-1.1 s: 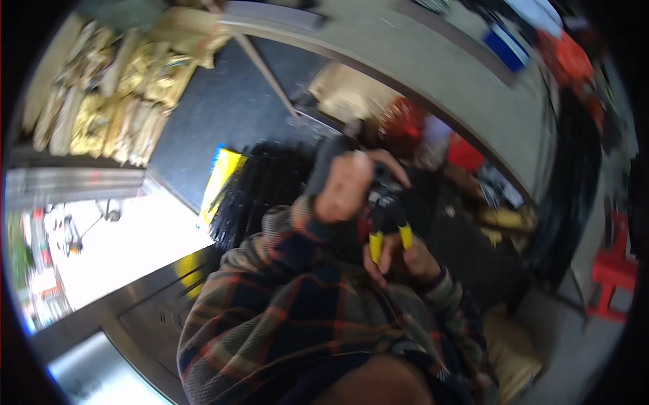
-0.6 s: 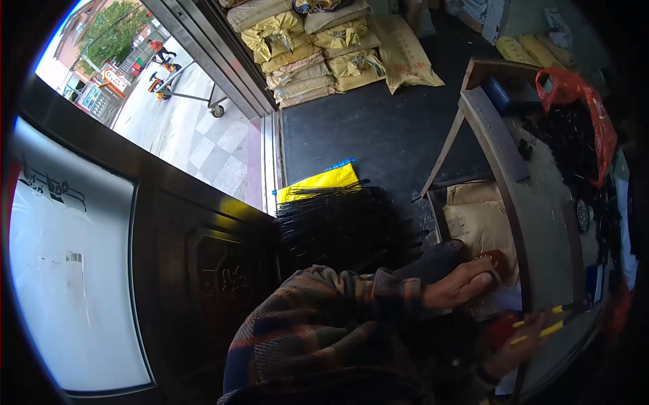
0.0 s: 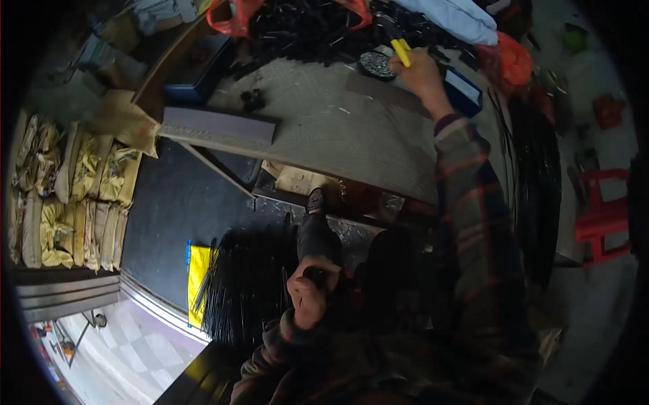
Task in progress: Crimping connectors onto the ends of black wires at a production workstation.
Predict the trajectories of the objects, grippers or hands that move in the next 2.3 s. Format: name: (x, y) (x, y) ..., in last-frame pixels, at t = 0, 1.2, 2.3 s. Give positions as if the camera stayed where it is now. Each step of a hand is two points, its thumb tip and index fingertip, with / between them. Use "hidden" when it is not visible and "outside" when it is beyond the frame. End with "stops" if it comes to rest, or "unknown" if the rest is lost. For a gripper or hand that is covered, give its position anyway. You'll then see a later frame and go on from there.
yellow-handled crimping pliers: (396, 44) (415, 240) (393, 311)
black wire bundle with round end fitting: (315, 276) (351, 307) (350, 341)
left hand: (297, 283)/(333, 273) (324, 312)/(368, 290) (317, 366)/(357, 314)
right hand: (393, 63)/(398, 59) (367, 301)/(373, 284) (421, 304)/(416, 300)

